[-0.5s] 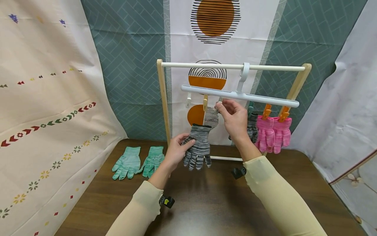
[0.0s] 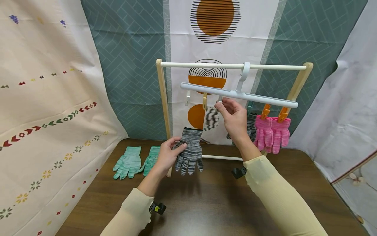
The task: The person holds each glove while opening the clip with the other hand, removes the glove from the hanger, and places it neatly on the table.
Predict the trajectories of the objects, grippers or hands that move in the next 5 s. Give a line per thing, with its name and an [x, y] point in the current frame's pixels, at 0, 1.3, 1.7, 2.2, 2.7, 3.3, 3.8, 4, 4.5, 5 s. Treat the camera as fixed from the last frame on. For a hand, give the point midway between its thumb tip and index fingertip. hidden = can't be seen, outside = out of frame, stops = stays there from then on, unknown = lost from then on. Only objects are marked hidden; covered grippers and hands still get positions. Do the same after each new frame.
gray striped glove: [190, 151] [164, 157] [156, 161] [146, 164] [136, 171] [125, 181] [120, 188] [120, 190] [117, 193] [115, 194]
left hand: [183, 141] [156, 148] [148, 151] [138, 154] [128, 161] [119, 171] [115, 179] [114, 181] [111, 184] [110, 178]
right hand: [217, 102] [218, 102] [218, 103] [218, 107] [221, 113] [225, 120] [232, 124] [234, 124] [241, 126] [246, 126]

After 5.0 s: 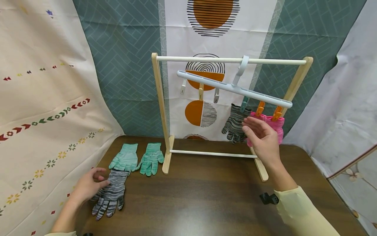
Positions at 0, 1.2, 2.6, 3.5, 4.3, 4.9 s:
left hand: [105, 176] [121, 162] [168, 148] [188, 142] [201, 132] [213, 121]
right hand: [244, 123] [252, 118] [246, 113] [242, 102] [237, 101] [236, 102]

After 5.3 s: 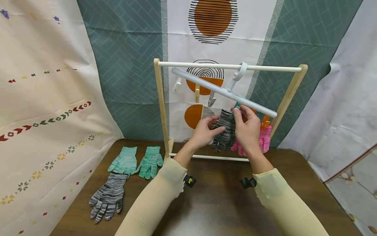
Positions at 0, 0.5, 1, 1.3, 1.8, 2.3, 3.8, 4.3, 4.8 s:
gray striped glove: [224, 132] [225, 133] [226, 132] [224, 133] [220, 137] [215, 141] [196, 152] [190, 154] [183, 157]
left hand: [221, 122] [222, 125] [223, 126] [221, 127] [216, 130] [210, 134] [189, 144] [183, 147] [176, 149]
right hand: [233, 106] [235, 106] [235, 106] [236, 106] [236, 106] [240, 106] [242, 106] stops

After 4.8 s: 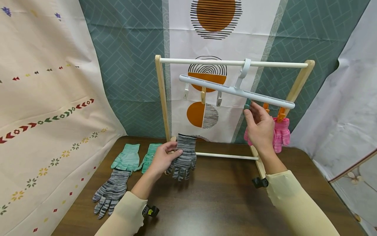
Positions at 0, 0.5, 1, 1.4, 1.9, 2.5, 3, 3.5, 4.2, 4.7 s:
gray striped glove: [184, 157] [177, 160] [171, 162] [167, 165] [160, 171] [154, 179] [150, 184] [148, 187] [147, 190] [146, 190]
left hand: [178, 147] [172, 149] [166, 151] [162, 154] [156, 159] [151, 168] [146, 172] [142, 175] [140, 179] [139, 172]
right hand: [246, 106] [247, 109] [248, 113] [247, 119] [246, 125] [246, 130] [247, 132] [247, 135] [252, 137] [254, 137]

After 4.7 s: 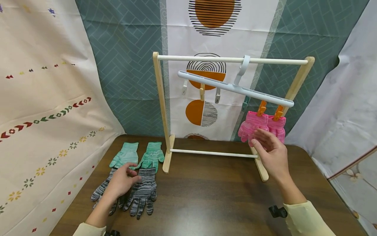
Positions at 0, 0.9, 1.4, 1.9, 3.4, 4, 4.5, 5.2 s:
pink glove: [253, 127] [253, 127] [253, 127] [253, 127] [253, 127] [253, 127] [253, 127] [237, 135]
light blue clip hanger: [236, 88] [236, 88] [236, 88] [236, 88] [236, 88] [234, 88] [227, 88] [220, 89]
left hand: [137, 172] [149, 160] [159, 154] [170, 152] [198, 142] [208, 136] [218, 129] [231, 123]
right hand: [253, 135] [261, 131] [264, 127] [268, 122] [260, 107] [258, 105] [252, 105] [246, 106]

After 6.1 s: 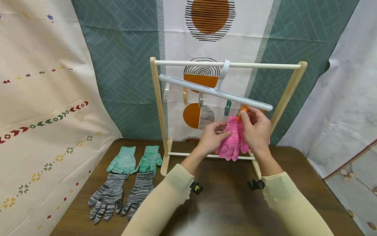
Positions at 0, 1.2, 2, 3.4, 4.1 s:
pink glove: [232, 138] [228, 142] [220, 147] [198, 157] [189, 164]
light blue clip hanger: [216, 92] [218, 93] [224, 93] [227, 92] [227, 92]
left hand: [229, 129] [225, 133] [216, 137] [194, 146] [185, 153]
right hand: [241, 109] [244, 108] [249, 109] [252, 109] [253, 110]

